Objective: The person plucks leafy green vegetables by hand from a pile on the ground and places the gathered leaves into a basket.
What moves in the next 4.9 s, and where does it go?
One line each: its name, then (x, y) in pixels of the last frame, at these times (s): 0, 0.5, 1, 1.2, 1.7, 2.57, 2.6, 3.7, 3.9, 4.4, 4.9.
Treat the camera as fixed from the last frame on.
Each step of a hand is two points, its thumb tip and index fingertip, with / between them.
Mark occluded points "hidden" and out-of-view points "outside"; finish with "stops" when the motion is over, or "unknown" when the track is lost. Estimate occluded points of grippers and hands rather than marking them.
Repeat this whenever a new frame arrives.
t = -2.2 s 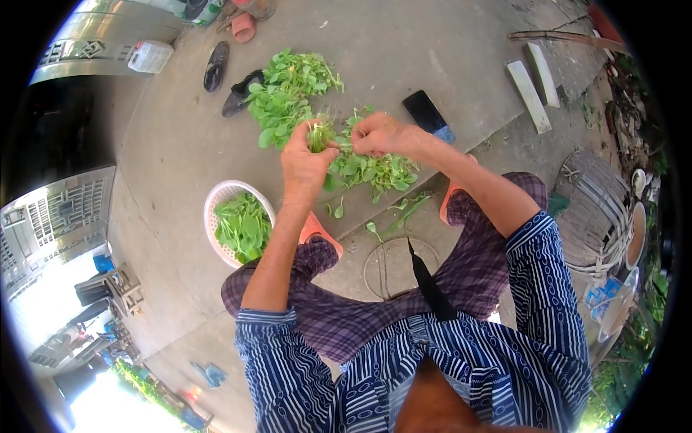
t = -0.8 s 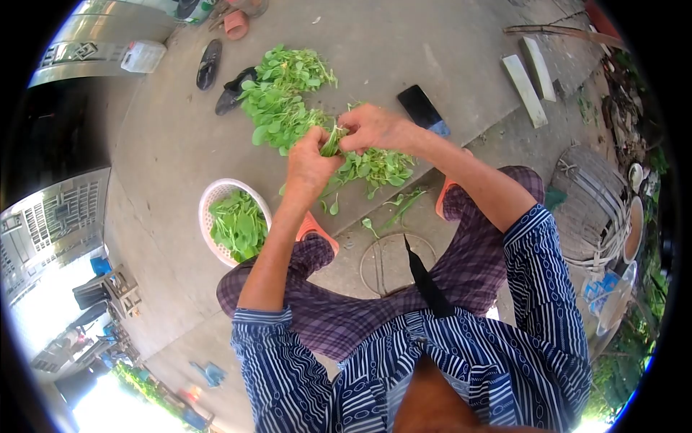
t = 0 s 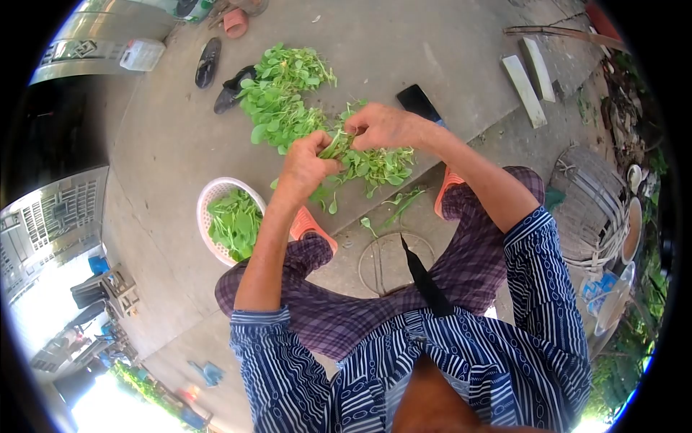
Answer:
bunch of leafy greens: (332, 149) (331, 151) (317, 158) (315, 159) (326, 158) (312, 170) (312, 172) (289, 157) (294, 153) (306, 150) (304, 155)
left hand: (339, 166)/(335, 153) (342, 166)/(333, 152) (322, 154)/(325, 144) (320, 154)/(323, 140) (333, 167)/(337, 164) (334, 168)/(330, 166) (335, 170)/(330, 167) (277, 131)/(276, 113) (280, 126)/(276, 109) (301, 125)/(296, 105) (296, 129)/(295, 110)
right hand: (359, 146)/(360, 141) (350, 151)/(355, 153) (344, 140)/(352, 150) (342, 134)/(351, 149) (347, 154)/(351, 159) (347, 170)/(343, 157) (347, 171)/(343, 157) (349, 119)/(350, 117) (335, 154)/(330, 138) (344, 143)/(336, 132) (347, 126)/(350, 136)

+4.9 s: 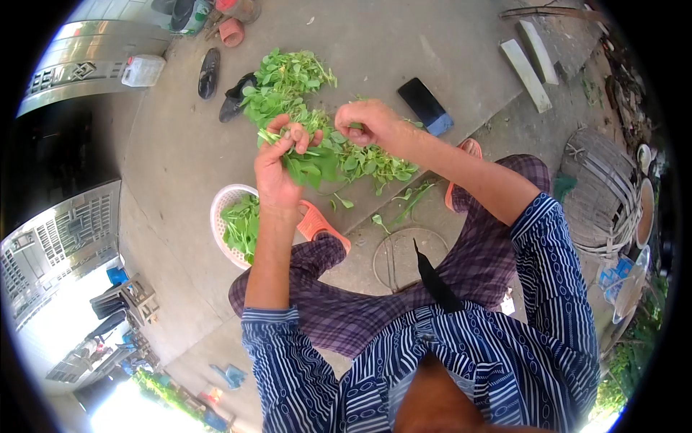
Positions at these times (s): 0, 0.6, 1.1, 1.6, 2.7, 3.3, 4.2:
bunch of leafy greens: (303, 160) (242, 211) (239, 232) (245, 232) hidden hidden hidden
small green sprig: (342, 201) (342, 201) (342, 201) (342, 201) (342, 201) (329, 159) hidden
left hand: (293, 136)/(290, 117) (234, 191)/(228, 188) (226, 220)/(219, 211) (208, 219)/(206, 217) (313, 202)/(314, 209) (326, 162)/(324, 167) (284, 119)/(282, 119)
right hand: (343, 128)/(347, 138) (360, 121)/(360, 115) (359, 130)/(361, 128) (356, 131)/(361, 128) (379, 131)/(382, 126) (387, 136)/(383, 130) (384, 135)/(386, 133)

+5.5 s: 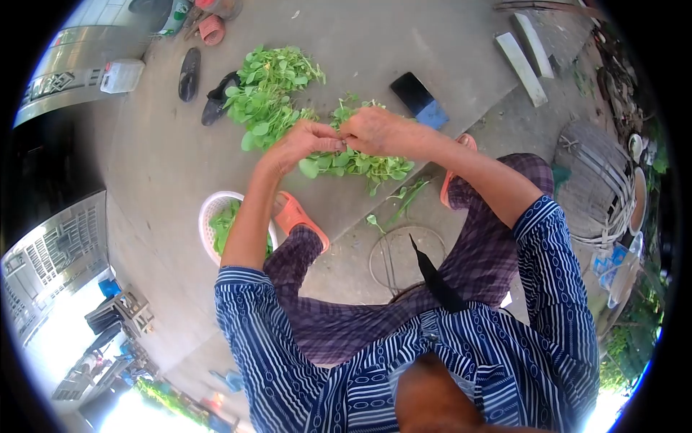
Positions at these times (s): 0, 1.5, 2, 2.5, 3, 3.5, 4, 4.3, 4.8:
broad-leaved green plant: (322, 158) (341, 151) (349, 127) (239, 209) hidden hidden hidden hidden hidden
small bunch of green leaves: hidden hidden hidden hidden hidden hidden hidden (295, 163) (272, 155)
left hand: (343, 145)/(343, 145) (318, 109)/(317, 111) (320, 100)/(318, 103) (241, 176)/(240, 172) (259, 134)/(259, 133) (267, 141)/(264, 134) (287, 159)/(288, 155) (308, 157)/(298, 139) (267, 141)/(267, 141)
right hand: (349, 141)/(352, 139) (335, 130)/(338, 134) (359, 94)/(363, 102) (341, 123)/(335, 124) (338, 124)/(332, 128) (340, 129)/(334, 134) (347, 131)/(341, 135) stops

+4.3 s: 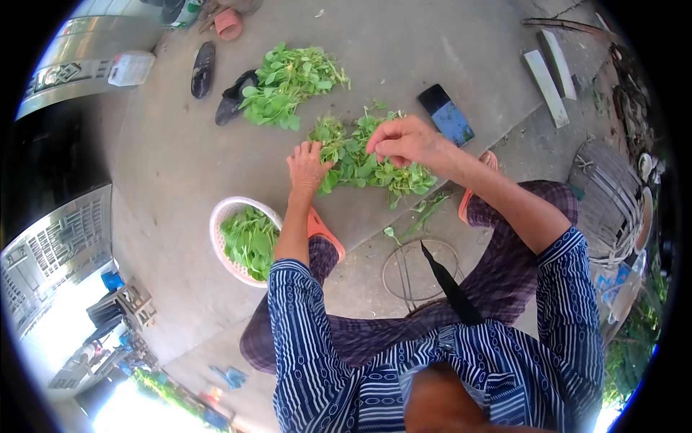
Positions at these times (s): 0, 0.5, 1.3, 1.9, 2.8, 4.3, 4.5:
small bunch of green leaves: (317, 171) (294, 161) (345, 198) (344, 197) (351, 208) (353, 184) (359, 184)
left hand: (330, 166)/(320, 146) (289, 147)/(289, 146) (370, 175)/(365, 168) (358, 191)/(355, 195) (377, 206)/(372, 209) (326, 151)/(334, 153) (325, 152)/(331, 153)
right hand: (380, 149)/(372, 152) (383, 153)/(375, 155) (384, 163)/(386, 167) (375, 166)/(379, 175) (374, 199)/(378, 185) (365, 192)/(360, 186) (365, 181)/(365, 185)

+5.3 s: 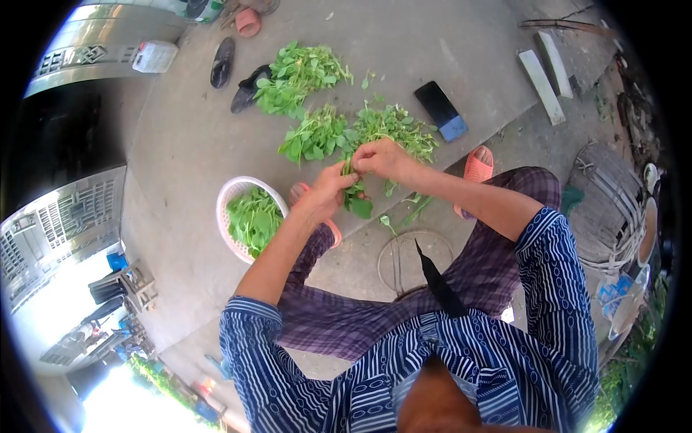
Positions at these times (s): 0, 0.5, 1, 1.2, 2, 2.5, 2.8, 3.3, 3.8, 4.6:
small bunch of green leaves: (354, 188) (297, 142) (276, 139) (284, 144) (353, 150) (331, 160) (313, 137) (292, 174) (297, 174) (349, 138)
left hand: (357, 170)/(362, 168) (302, 127)/(302, 123) (287, 128)/(284, 130) (291, 132)/(288, 133) (361, 144)/(355, 140) (336, 141)/(335, 141) (310, 117)/(311, 115) (291, 157)/(290, 157) (296, 170)/(294, 171) (350, 114)/(349, 118)
right hand: (360, 164)/(358, 165) (361, 155)/(355, 159) (359, 142)/(354, 146) (367, 137)/(360, 139) (362, 143)/(366, 141) (374, 135)/(371, 135) (376, 129)/(376, 128) (371, 145)/(376, 145) (367, 152)/(373, 150) (367, 123)/(366, 130)

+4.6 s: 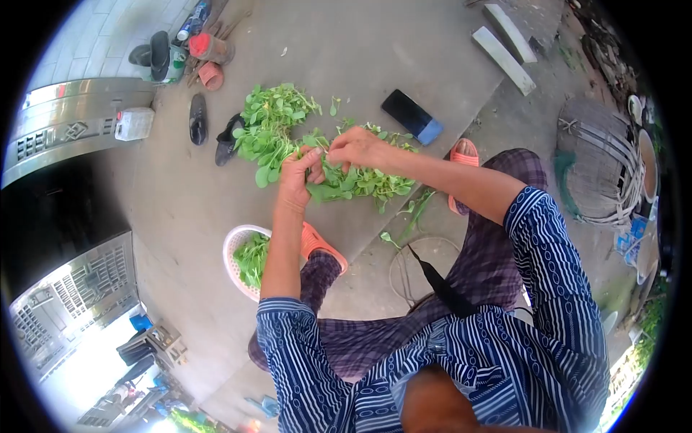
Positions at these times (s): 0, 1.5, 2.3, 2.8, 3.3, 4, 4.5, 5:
large bunch of leafy greens: hidden (264, 163) (269, 176) (256, 179) (303, 216) (312, 220) (303, 221) (312, 222)
left hand: (317, 150)/(317, 153) (248, 204)/(247, 204) (269, 171)/(266, 167) (245, 164)/(250, 159) (298, 199)/(296, 189) (316, 203)/(311, 191) (312, 209)/(307, 198) (321, 212)/(317, 199)
right hand: (333, 155)/(335, 161) (358, 184)/(358, 178) (372, 187)/(368, 182) (363, 181)/(366, 176) (321, 190)/(318, 184) (328, 199)/(334, 194) (322, 192)/(329, 195) (327, 195)/(335, 195)

